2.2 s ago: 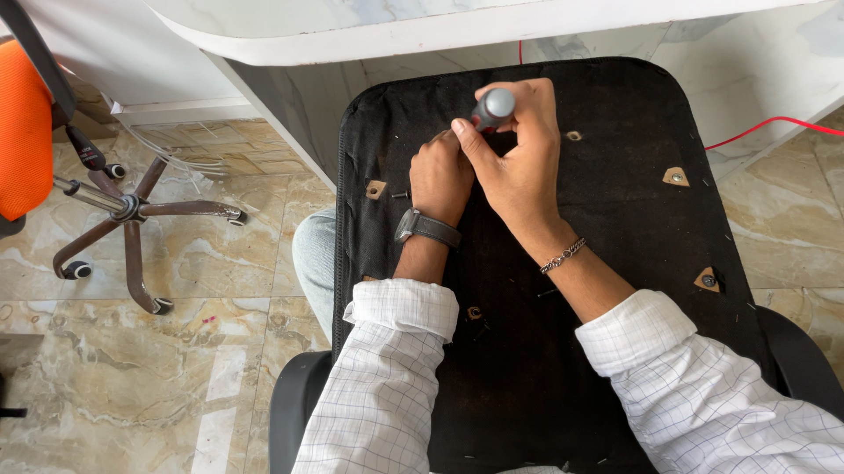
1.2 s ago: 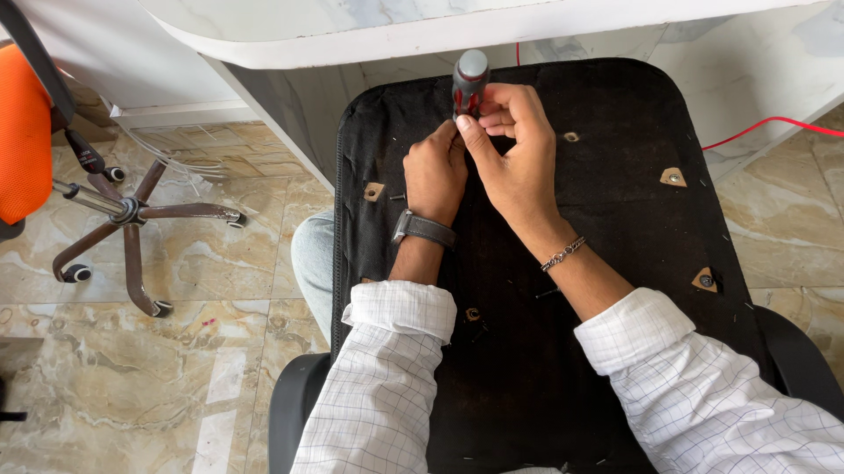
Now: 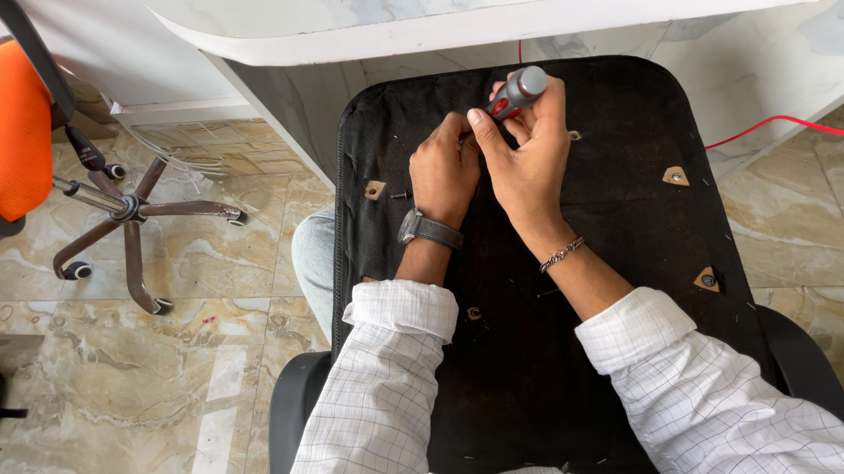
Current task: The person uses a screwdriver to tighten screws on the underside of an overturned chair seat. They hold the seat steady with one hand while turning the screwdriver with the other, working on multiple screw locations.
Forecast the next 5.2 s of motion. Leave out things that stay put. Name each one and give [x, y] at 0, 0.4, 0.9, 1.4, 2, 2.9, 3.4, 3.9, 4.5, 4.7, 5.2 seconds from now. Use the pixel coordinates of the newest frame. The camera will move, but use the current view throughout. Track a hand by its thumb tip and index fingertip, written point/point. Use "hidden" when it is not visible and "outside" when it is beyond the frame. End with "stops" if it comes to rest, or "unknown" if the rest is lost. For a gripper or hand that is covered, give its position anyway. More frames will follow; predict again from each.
grey and red screwdriver: [509, 99] [497, 90] [505, 98] [490, 104] [481, 94] [509, 132] [519, 123] [520, 122] [504, 117] [502, 108] [499, 108]
left hand: [474, 130]/[467, 132] [474, 128]/[472, 116] [471, 129]/[468, 128] [465, 130]/[457, 135] [466, 130]/[469, 110] [468, 135]/[458, 138] [482, 137]/[477, 130] [478, 141]/[469, 134] [469, 152]/[464, 135] [470, 149]/[465, 136] [468, 138]/[474, 136]
right hand: [474, 114]/[508, 88] [473, 117]/[486, 89] [469, 116]/[495, 102] [462, 125]/[492, 100] [473, 120]/[482, 95] [467, 123]/[501, 100] [480, 113]/[507, 103] [476, 114]/[508, 102] [462, 117]/[500, 90] [463, 118]/[508, 86] [478, 124]/[501, 76]

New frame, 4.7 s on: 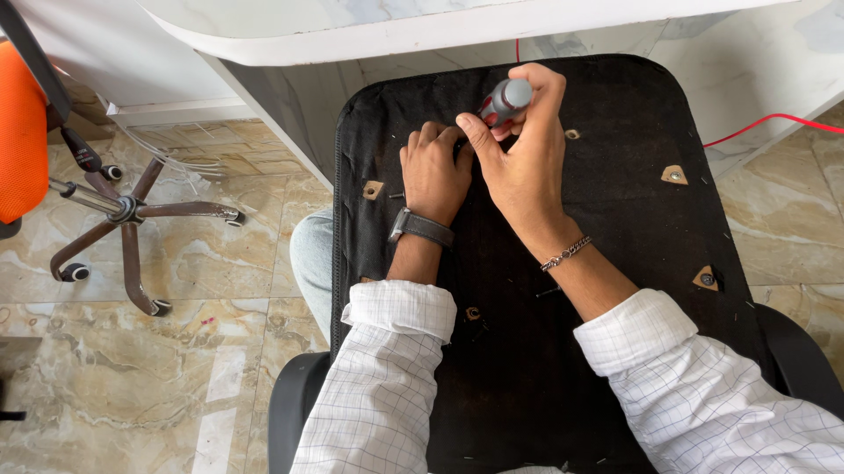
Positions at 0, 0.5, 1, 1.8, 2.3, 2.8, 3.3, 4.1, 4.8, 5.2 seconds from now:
grey and red screwdriver: [500, 105] [497, 105] [485, 108] [495, 100] [500, 98] [485, 115] [481, 105] [496, 110] [500, 117] [498, 124]
left hand: [468, 146]/[463, 134] [466, 135]/[472, 133] [462, 136]/[464, 143] [465, 133]/[469, 122] [472, 130]/[469, 128] [477, 141]/[474, 125] [462, 135]/[464, 142] [464, 137]/[466, 136] [466, 135]/[471, 134] [470, 137]/[477, 120]
right hand: [460, 115]/[505, 83] [475, 121]/[498, 73] [455, 123]/[494, 91] [464, 118]/[491, 98] [469, 115]/[492, 103] [471, 133]/[480, 83] [455, 125]/[475, 112] [462, 124]/[488, 97] [464, 124]/[489, 103] [458, 127]/[486, 111]

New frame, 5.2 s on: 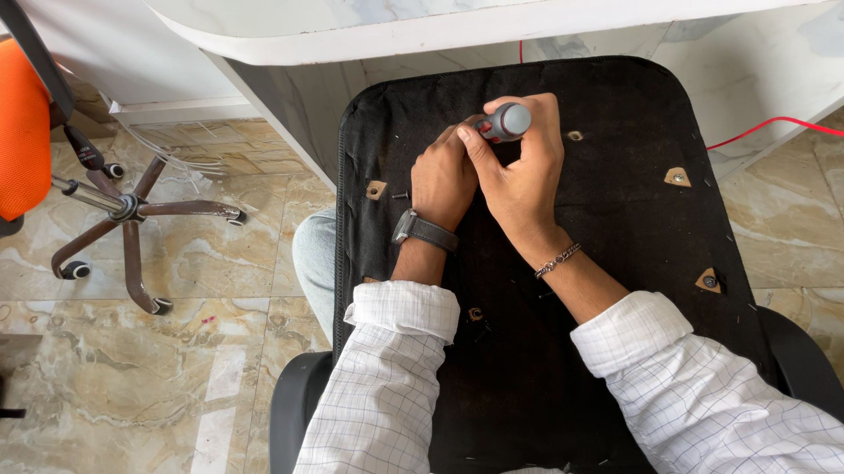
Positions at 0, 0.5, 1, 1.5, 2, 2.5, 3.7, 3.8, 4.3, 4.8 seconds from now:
grey and red screwdriver: [501, 124] [509, 118] [513, 121] [517, 131] [520, 129] [525, 130] [521, 129] [521, 129] [518, 127] [495, 118]
left hand: [473, 138]/[480, 120] [467, 144]/[464, 129] [463, 146]/[454, 139] [467, 148]/[452, 139] [462, 146]/[461, 135] [464, 145]/[466, 134] [481, 141]/[479, 132] [481, 140]/[478, 131] [479, 137]/[476, 129] [467, 141]/[470, 137]
right hand: [461, 127]/[490, 111] [476, 123]/[502, 100] [477, 127]/[508, 99] [480, 137]/[514, 103] [485, 132]/[516, 100] [487, 133]/[521, 100] [485, 134]/[518, 101] [484, 136]/[517, 101] [484, 133]/[513, 102] [464, 134]/[504, 108]

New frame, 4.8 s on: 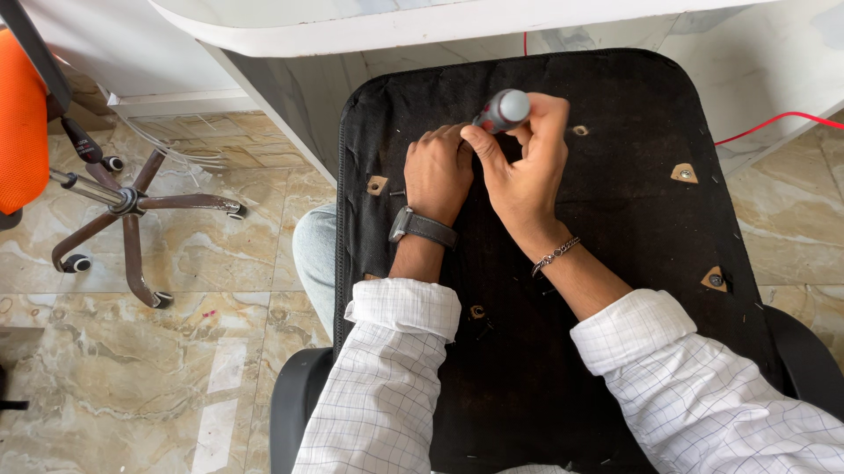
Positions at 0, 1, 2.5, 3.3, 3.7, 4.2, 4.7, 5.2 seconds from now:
grey and red screwdriver: [497, 115] [489, 119] [486, 110] [516, 102] [512, 78] [518, 88] [507, 89] [529, 95]
right hand: [465, 130]/[506, 104] [458, 130]/[472, 106] [469, 130]/[468, 119] [478, 128]/[472, 119] [478, 119]/[470, 107] [472, 123]/[477, 118] [476, 126]/[464, 103] [473, 126]/[486, 124]

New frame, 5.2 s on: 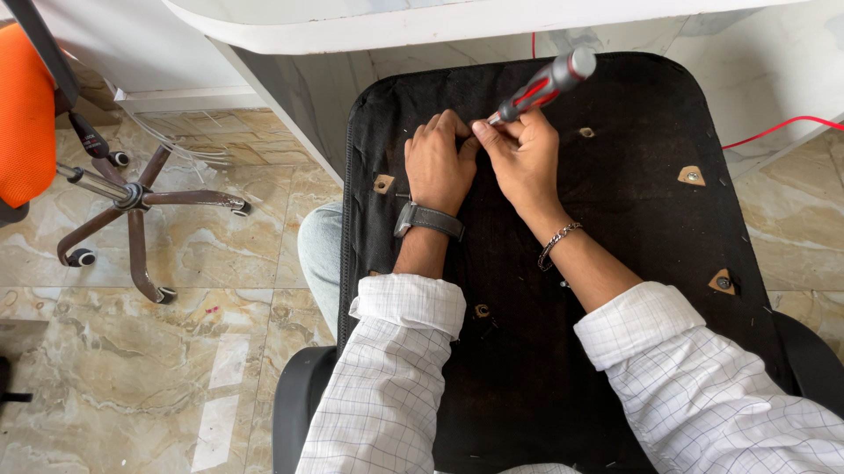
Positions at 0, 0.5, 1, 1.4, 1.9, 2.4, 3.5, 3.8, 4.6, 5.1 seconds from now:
grey and red screwdriver: [534, 93] [544, 86] [530, 114] [519, 95] [508, 75] [492, 84] [490, 92] [491, 85] [494, 76] [522, 93]
left hand: [476, 137]/[463, 140] [478, 143]/[471, 130] [476, 140]/[461, 125] [478, 142]/[471, 132] [476, 140]/[470, 129] [472, 143]/[469, 128] [472, 139]/[468, 129] [471, 140]/[465, 134] [472, 129]/[471, 133] [479, 130]/[475, 125]
right hand: [478, 124]/[491, 122] [488, 116]/[493, 116] [478, 123]/[480, 124] [477, 122]/[480, 101] [471, 114]/[474, 109] [468, 119]/[484, 121] [466, 124]/[481, 131] [468, 123]/[485, 128] [472, 121]/[482, 122] [472, 123]/[474, 121]

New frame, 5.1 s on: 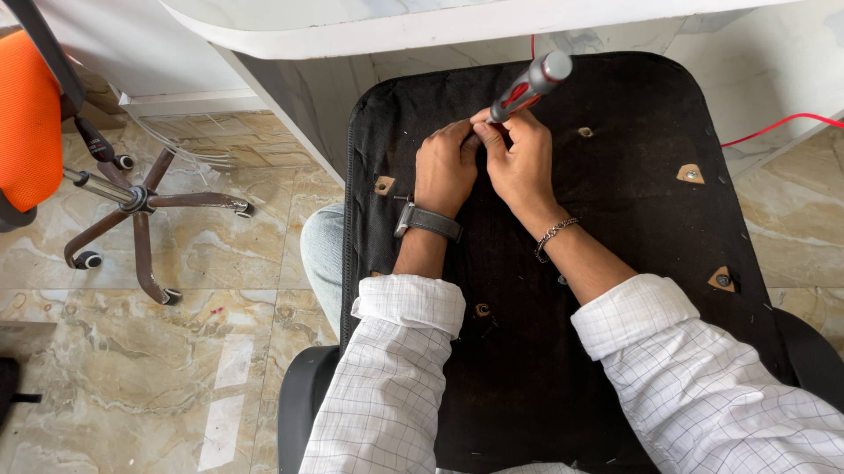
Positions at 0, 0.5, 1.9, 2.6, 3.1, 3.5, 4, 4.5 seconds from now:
grey and red screwdriver: [522, 93] [534, 108] [554, 102] [547, 107] [545, 103] [485, 89] [504, 79] [500, 90]
left hand: [480, 131]/[477, 126] [476, 132]/[467, 132] [479, 144]/[467, 137] [481, 143]/[466, 136] [478, 146]/[475, 130] [470, 144]/[462, 138] [477, 145]/[471, 130] [477, 147]/[469, 135]
right hand: [473, 124]/[475, 121] [473, 123]/[481, 122] [492, 112]/[498, 124] [488, 114]/[494, 127] [487, 115]/[493, 124] [460, 121]/[485, 121] [473, 116]/[477, 120] [470, 124]/[475, 124]

